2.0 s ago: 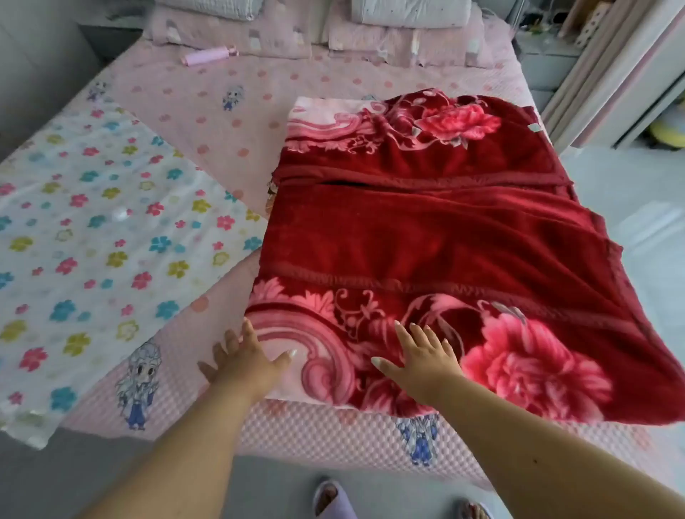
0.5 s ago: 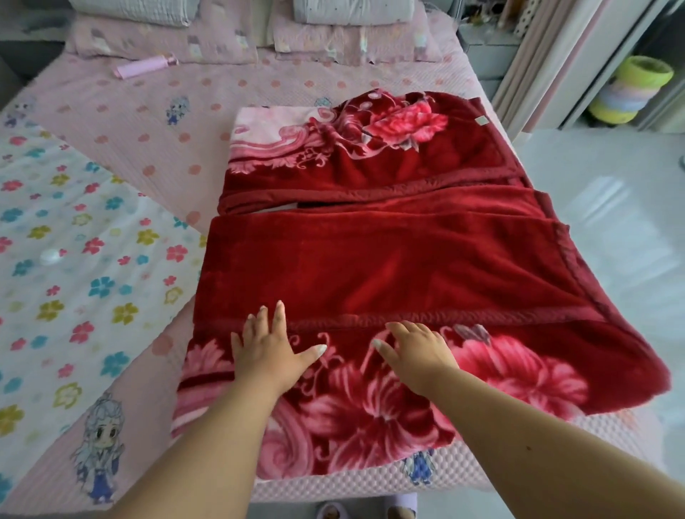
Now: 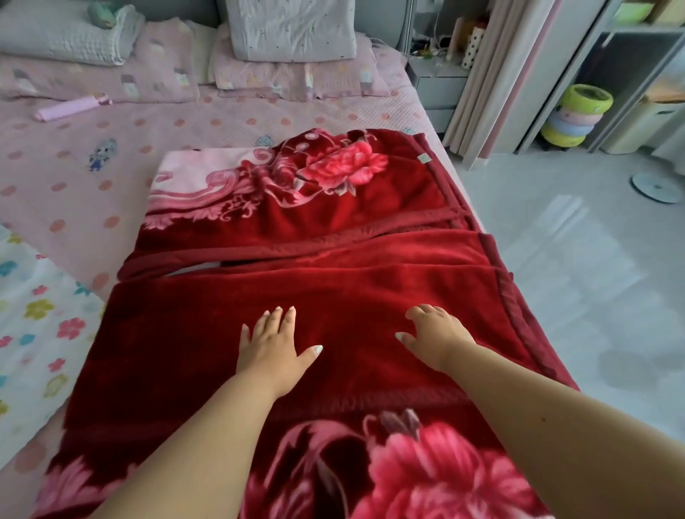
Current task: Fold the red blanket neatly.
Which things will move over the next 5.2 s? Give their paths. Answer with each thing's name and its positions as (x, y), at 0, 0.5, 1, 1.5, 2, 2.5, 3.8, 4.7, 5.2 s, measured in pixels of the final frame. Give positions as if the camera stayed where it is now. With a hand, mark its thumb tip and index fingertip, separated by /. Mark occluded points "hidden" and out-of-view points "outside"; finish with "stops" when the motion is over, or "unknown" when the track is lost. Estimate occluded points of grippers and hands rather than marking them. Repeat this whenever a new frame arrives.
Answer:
red floral blanket: (310, 310) (333, 281) (344, 262) (344, 259) (344, 269) (386, 291) (420, 296) (391, 269) (371, 261)
left hand: (318, 339)/(289, 300) (378, 288)/(352, 249) (343, 243)/(331, 246) (365, 245)/(347, 226) (428, 303)/(412, 281) (482, 343)/(459, 318) (508, 309)/(468, 295) (472, 247)/(444, 249) (434, 227)/(425, 261)
right hand: (395, 329)/(407, 311) (431, 291)/(442, 268) (422, 232)/(429, 219) (432, 239)/(442, 218) (484, 306)/(520, 296) (540, 356)/(541, 369) (519, 290)/(513, 268) (474, 238)/(475, 239) (439, 197)/(450, 203)

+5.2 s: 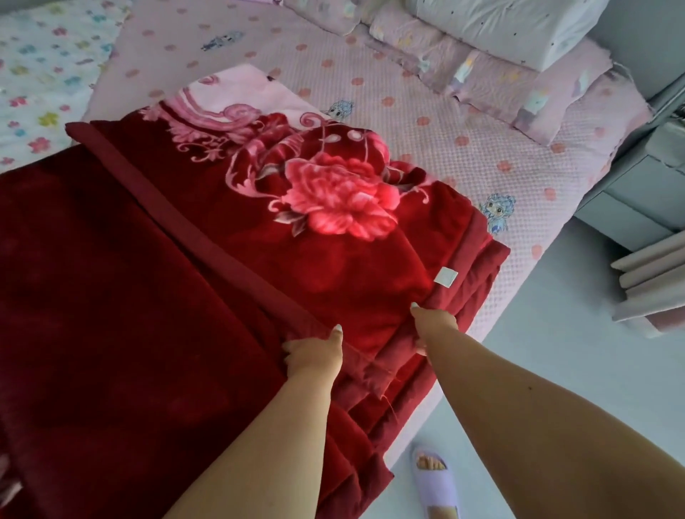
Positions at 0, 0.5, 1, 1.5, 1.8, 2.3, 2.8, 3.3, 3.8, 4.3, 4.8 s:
red floral blanket: (203, 289) (204, 307) (216, 309) (293, 242) (312, 237) (313, 241) (315, 237) (319, 240) (309, 246) (289, 257) (204, 314)
left hand: (336, 326)/(293, 350) (339, 338)/(328, 350) (372, 324)/(337, 319) (504, 252)/(484, 243) (494, 247)/(470, 222) (477, 241)/(478, 238) (491, 241)/(491, 237) (515, 263)/(513, 254) (497, 280)/(496, 254) (497, 269)/(490, 257) (359, 350)/(317, 332)
right hand: (407, 302)/(430, 323) (429, 292)/(430, 304) (473, 295)/(479, 314) (517, 239)/(506, 239) (488, 218)/(475, 216) (489, 225)/(472, 213) (505, 210)/(492, 224) (521, 270)/(523, 263) (517, 266)/(504, 249) (532, 257)/(519, 244) (421, 282)/(433, 283)

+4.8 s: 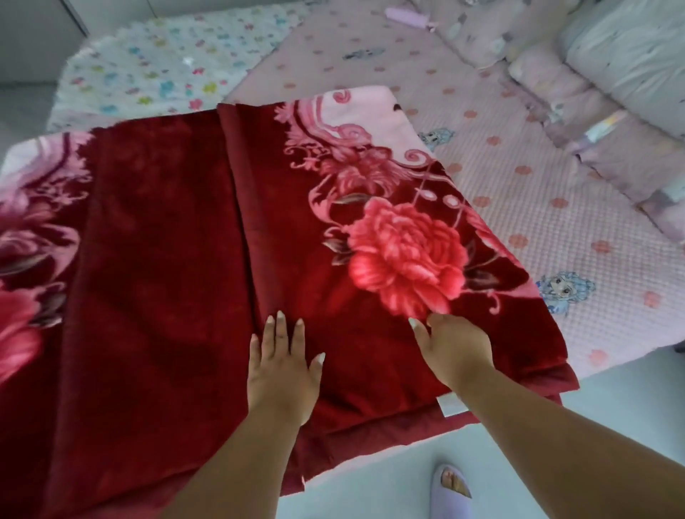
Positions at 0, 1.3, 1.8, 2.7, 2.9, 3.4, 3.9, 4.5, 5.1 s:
red floral blanket: (236, 278) (236, 278) (191, 252) (201, 270) (223, 256) (301, 218) (355, 227) (386, 219) (396, 212)
left hand: (321, 352)/(295, 318) outside outside outside (29, 306)/(32, 292) (318, 185)/(300, 167) (473, 217)/(456, 212) (400, 228)/(372, 205) (330, 274)/(285, 251)
right hand: (412, 318)/(432, 328) (5, 347)/(46, 340) unknown

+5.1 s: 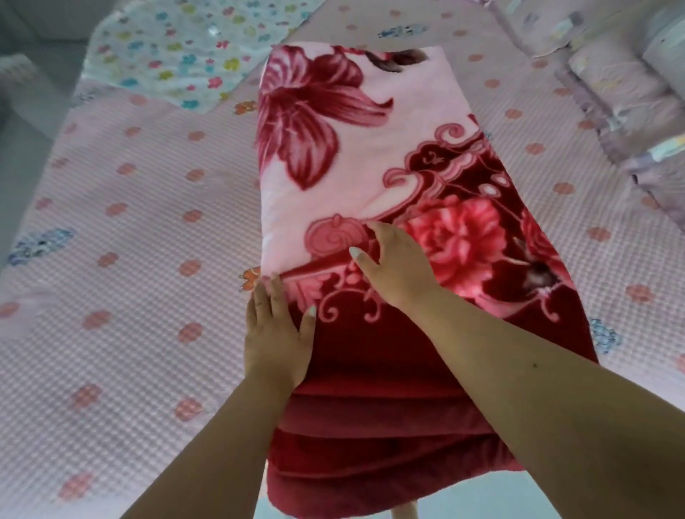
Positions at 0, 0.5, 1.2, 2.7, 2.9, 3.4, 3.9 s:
red floral blanket: (401, 235) (372, 261) (358, 279) (376, 251) stops
left hand: (313, 307)/(270, 274) (288, 433)/(275, 381) (249, 441)/(256, 449) (403, 364)/(394, 326) (399, 303)/(397, 278) (314, 314)/(261, 295) (214, 339)/(198, 339)
right hand: (352, 247)/(370, 221) (276, 291)/(282, 263) (247, 306)/(254, 285) (412, 316)/(416, 287) (448, 275)/(457, 263) (340, 277)/(358, 249) (250, 295)/(283, 266)

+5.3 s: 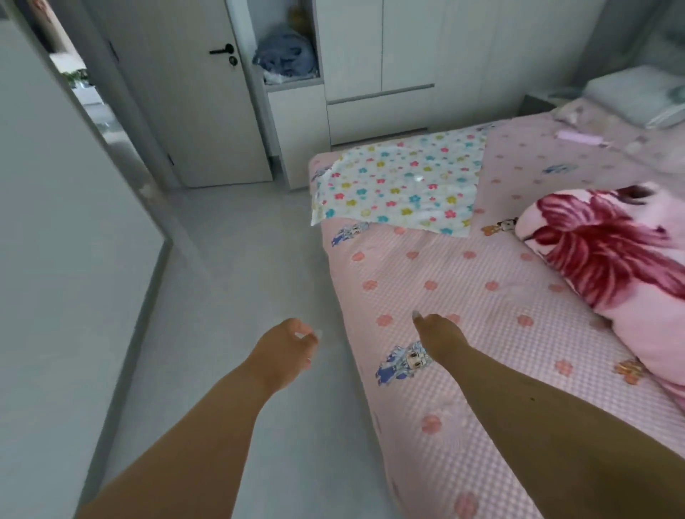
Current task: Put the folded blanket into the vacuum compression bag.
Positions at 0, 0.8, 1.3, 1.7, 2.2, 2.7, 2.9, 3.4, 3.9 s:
red floral blanket: (626, 268) (626, 268) (626, 268) (626, 268) (657, 256) (603, 236) (556, 220) (502, 203) (502, 203)
left hand: (315, 333)/(313, 336) (440, 211)/(432, 220) (504, 204)/(492, 209) (545, 208)/(530, 220) (553, 226)/(545, 236) (498, 235)/(489, 241) (472, 234)/(462, 235) (397, 213)/(396, 210) (394, 204)/(397, 205)
right hand: (422, 322)/(424, 328) (509, 251)/(506, 272) (544, 252)/(529, 257) (561, 266)/(544, 273) (567, 267)/(549, 275) (555, 237)/(544, 247) (510, 208)/(505, 218) (436, 219)/(448, 224) (438, 193)/(446, 200)

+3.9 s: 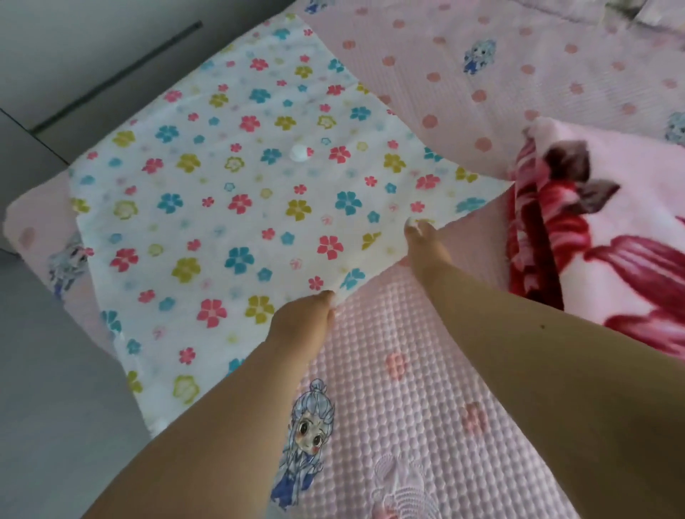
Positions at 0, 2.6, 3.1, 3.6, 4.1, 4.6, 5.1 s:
red floral blanket: (610, 235) (610, 235) (610, 235) outside outside outside outside
flower-print vacuum compression bag: (262, 203) (315, 143) (346, 163) (387, 190) (386, 197) (381, 188) (368, 153)
right hand: (405, 225)/(413, 224) (396, 292)/(392, 295) (516, 298)/(519, 284) (509, 322)/(516, 307) (515, 302)/(507, 294) (541, 313)/(569, 294) (624, 294)/(633, 282)

